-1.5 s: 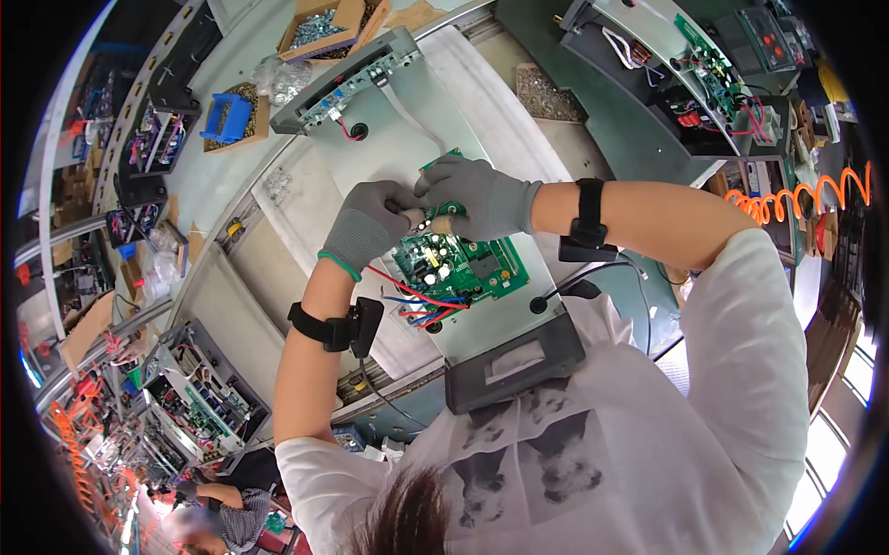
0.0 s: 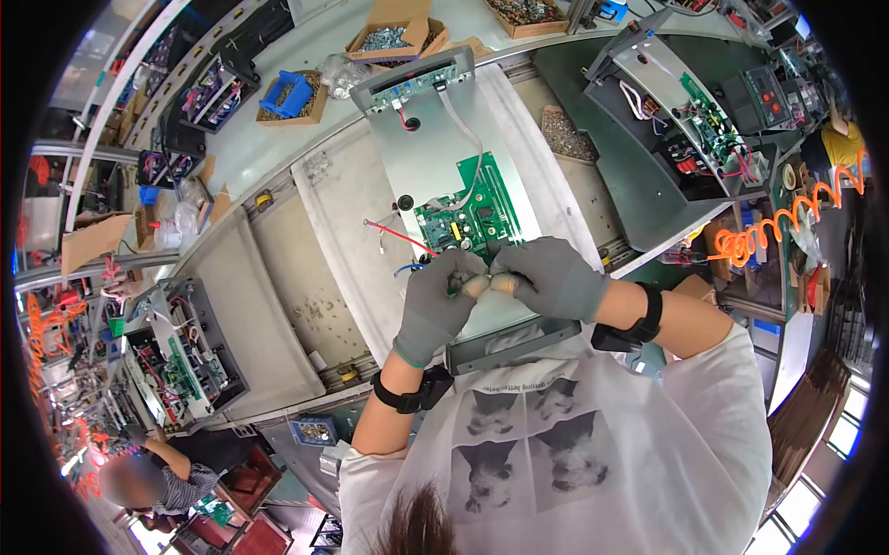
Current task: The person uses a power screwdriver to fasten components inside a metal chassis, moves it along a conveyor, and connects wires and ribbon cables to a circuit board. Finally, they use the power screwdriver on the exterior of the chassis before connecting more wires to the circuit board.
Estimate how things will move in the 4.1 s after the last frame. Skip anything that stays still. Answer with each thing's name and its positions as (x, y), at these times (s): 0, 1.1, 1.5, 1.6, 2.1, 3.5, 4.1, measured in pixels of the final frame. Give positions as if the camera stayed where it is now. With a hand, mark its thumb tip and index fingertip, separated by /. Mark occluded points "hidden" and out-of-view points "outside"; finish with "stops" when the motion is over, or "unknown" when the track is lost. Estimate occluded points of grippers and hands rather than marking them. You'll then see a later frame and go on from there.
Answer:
white circuit breaker with red switches: hidden (392, 301) (392, 301) (392, 301) (426, 289) (533, 287) (529, 293)
black fan cable: hidden (524, 258) (526, 255) (532, 252) (564, 234) stops
left hand: (484, 281)/(481, 266) (451, 276)/(450, 262) (403, 277)/(406, 264) (384, 282)/(385, 271) (408, 289)/(411, 278) (526, 329)/(500, 252) (523, 316)/(530, 270)
right hand: (501, 286)/(503, 278) (532, 277)/(530, 269) (534, 281)/(530, 270) (531, 290)/(523, 272) (516, 348)/(515, 331) (549, 321)/(556, 248) (582, 298)/(582, 274)

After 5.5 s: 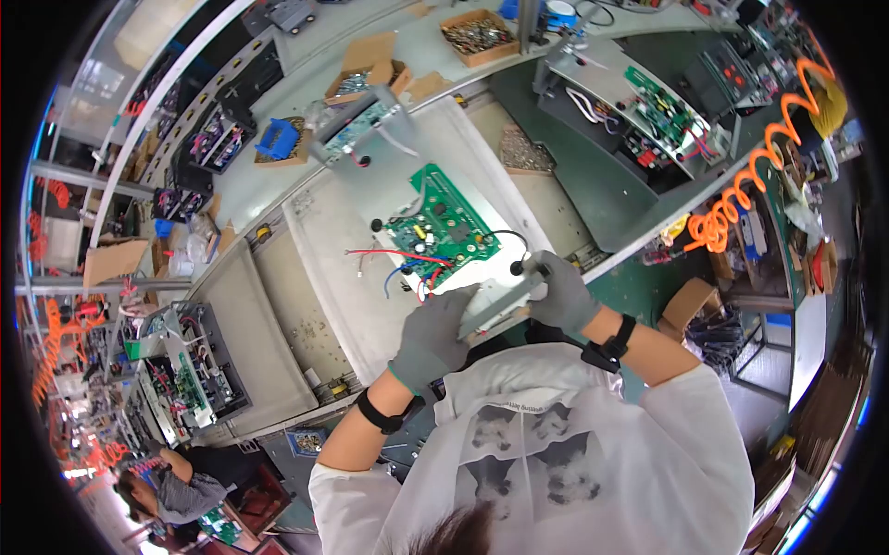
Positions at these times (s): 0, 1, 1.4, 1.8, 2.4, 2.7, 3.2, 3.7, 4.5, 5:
grey metal chassis with green circuit board: (425, 215) (471, 192) stops
white circuit breaker with red switches: (483, 301) (523, 281) stops
red and silver power screwdriver: hidden hidden hidden hidden hidden (618, 258) (663, 257) (685, 263) (565, 363) (578, 409)
left hand: (474, 332)/(475, 285) (355, 319)/(350, 310) (369, 309)/(372, 302) (338, 327)/(328, 325) (342, 335)/(334, 327) (326, 343)/(319, 335) (367, 348)/(369, 338) (494, 364)/(504, 366) (525, 343)/(534, 371) (548, 382)/(542, 392)
right hand: (527, 302)/(529, 269) (557, 289)/(580, 251) (579, 269)/(588, 255) (556, 290)/(579, 253) (590, 269)/(604, 243) (585, 303)/(608, 269) (656, 256)/(674, 252) (685, 266)/(695, 256) (628, 416)/(622, 403) (614, 426)/(632, 393)

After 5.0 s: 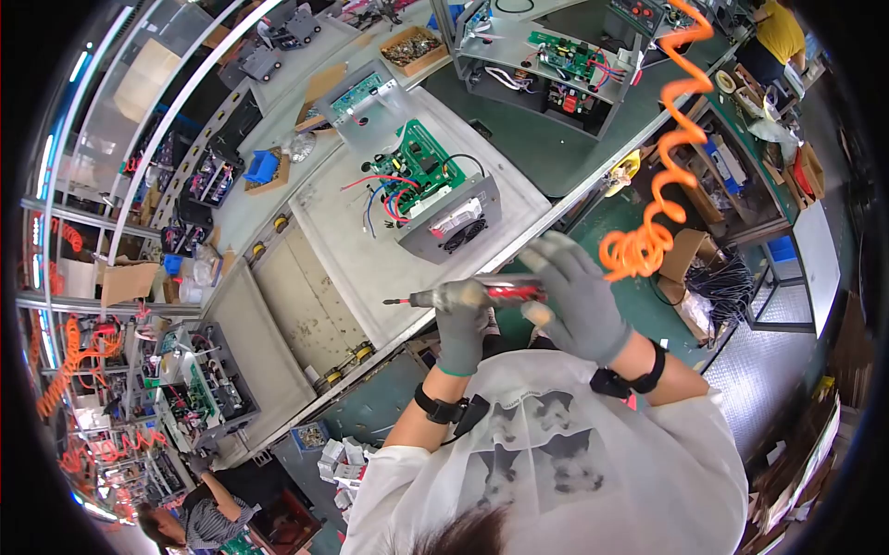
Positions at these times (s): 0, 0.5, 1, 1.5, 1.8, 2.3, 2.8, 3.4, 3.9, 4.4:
white circuit breaker with red switches: (454, 218) (454, 218) (454, 218) (454, 218) (454, 218) (458, 218) (433, 213) (412, 208) (413, 208) (422, 208)
red and silver power screwdriver: (497, 291) (553, 295) (559, 318) (551, 323) (552, 327) (558, 315) (538, 297) (509, 294) (499, 298) (513, 290)
left hand: (479, 287)/(480, 304) (471, 293)/(481, 289) (467, 267)/(478, 265) (463, 270)/(477, 277) (473, 270)/(483, 279) (452, 246)/(419, 221) (423, 236)/(423, 211) (389, 224)/(391, 203) (375, 232)/(378, 213) (389, 221)/(392, 199)
right hand: (532, 294)/(538, 252) (556, 329)/(556, 312) (559, 349)/(562, 335) (552, 354)/(557, 345) (551, 358)/(556, 351) (550, 341)/(553, 338) (520, 322)/(528, 326) (498, 302)/(495, 291) (479, 305)/(479, 303) (475, 274)/(475, 285)

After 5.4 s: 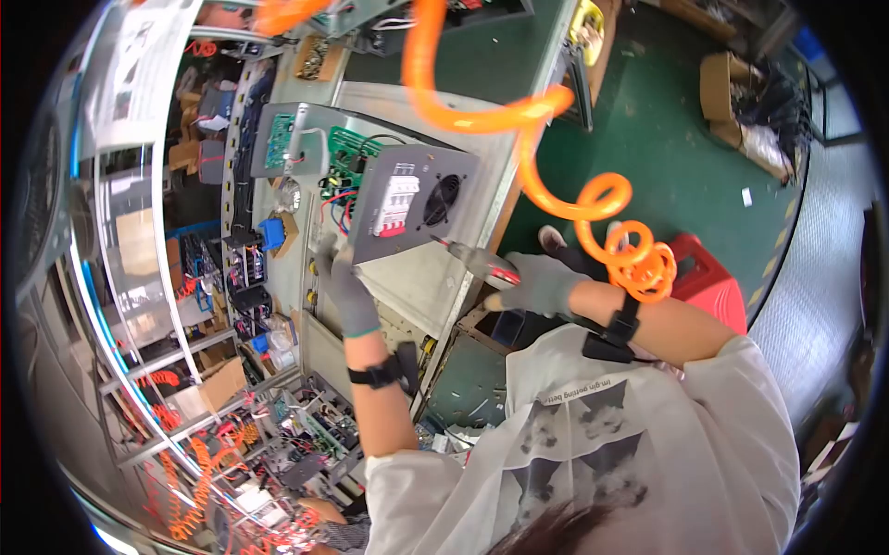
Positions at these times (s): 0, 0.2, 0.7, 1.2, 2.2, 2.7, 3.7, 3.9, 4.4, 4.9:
grey metal chassis with green circuit board: (364, 175) (364, 175) (364, 175) (364, 175) (348, 176) (336, 182) stops
red and silver power screwdriver: (495, 271) (531, 280) (529, 310) (516, 319) (443, 264) (446, 269) (478, 297) (480, 296) (489, 295) (446, 266)
left hand: (355, 253)/(340, 237) (422, 293)/(417, 277) (418, 271)/(439, 261) (407, 285)/(438, 279) (374, 226)/(355, 216) (370, 260)/(345, 256) (385, 263)/(384, 246) (387, 267)/(383, 249) (403, 269)/(399, 249) (372, 231)/(345, 220)
right hand: (493, 306)/(511, 283) (531, 316)/(550, 289) (540, 353)/(548, 305) (526, 360)/(538, 317) (443, 300)/(471, 266) (449, 307)/(478, 272) (485, 338)/(501, 291) (487, 339)/(503, 291) (496, 330)/(511, 303) (449, 302)/(478, 273)

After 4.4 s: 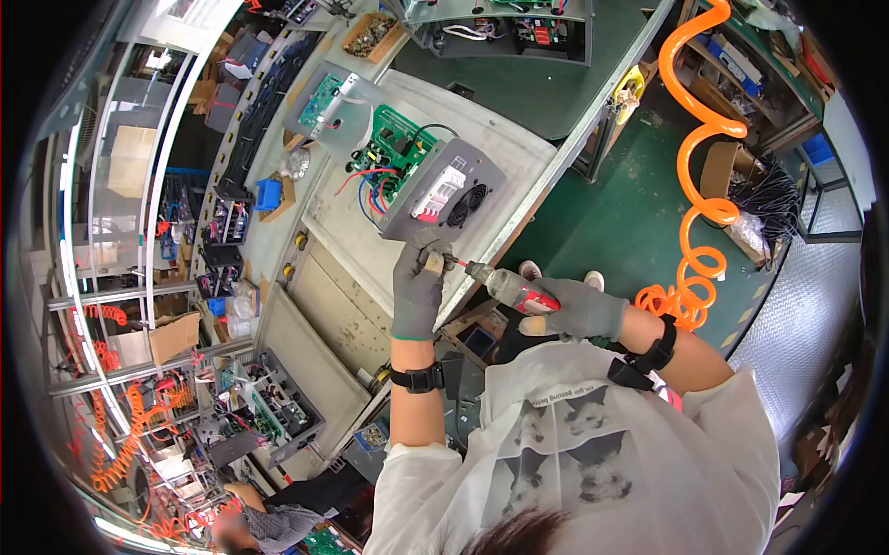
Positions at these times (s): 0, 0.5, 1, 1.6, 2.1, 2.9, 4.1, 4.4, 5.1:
grey metal chassis with green circuit board: (397, 153) (398, 151) (399, 151) (396, 150) (391, 151) (383, 142) (381, 142) (385, 139) (395, 145)
white circuit breaker with red switches: (440, 194) (443, 192) (442, 191) (443, 190) (415, 178) stops
red and silver power screwdriver: (525, 294) (492, 259) (478, 261) (473, 259) (515, 286) (637, 122) (434, 88) hidden hidden
long red and blue wires: (365, 179) (365, 179) (365, 179) (365, 179) (365, 179) (365, 179) (365, 179) (365, 179) (373, 200)
left hand: (439, 254)/(438, 235) (414, 210)/(391, 192) (416, 209)/(398, 200) (416, 211)/(398, 199) (415, 209)/(397, 196) (422, 205)/(402, 205) (417, 210)/(407, 193) (412, 192)/(401, 171) (392, 241)/(398, 236)
right hand: (522, 328)/(529, 310) (483, 294)/(505, 276) (462, 283)/(483, 286) (454, 278)/(475, 282) (517, 328)/(517, 294) (634, 134)/(645, 125) (392, 185)/(400, 179) (407, 140)/(421, 137) (380, 206)/(359, 203)

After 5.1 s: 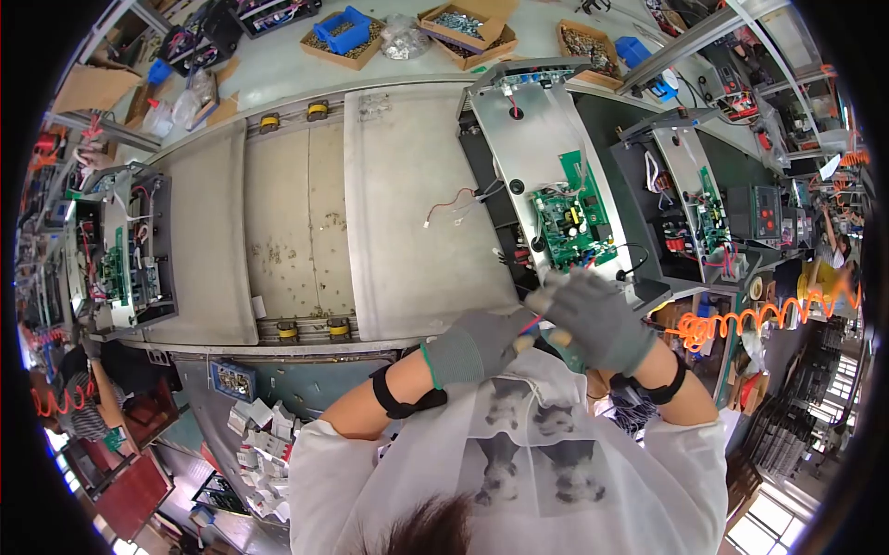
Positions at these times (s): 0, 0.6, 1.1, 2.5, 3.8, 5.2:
long red and blue wires: (553, 297) (647, 259) (647, 259) (645, 267) (558, 181) (558, 181)
thin black wire with connector: hidden (508, 260) (467, 218) (528, 253) (519, 259) (481, 225)
left hand: (525, 340)/(522, 328) (497, 255)/(504, 255) (438, 208)/(443, 202) (526, 254)/(528, 239) (515, 264)/(516, 251) (485, 232)/(478, 220)
right hand: (565, 324)/(555, 299) (677, 233)/(670, 234) (660, 251)/(672, 243) (659, 246)/(666, 243) (564, 250)/(555, 240) (584, 195)/(560, 163)

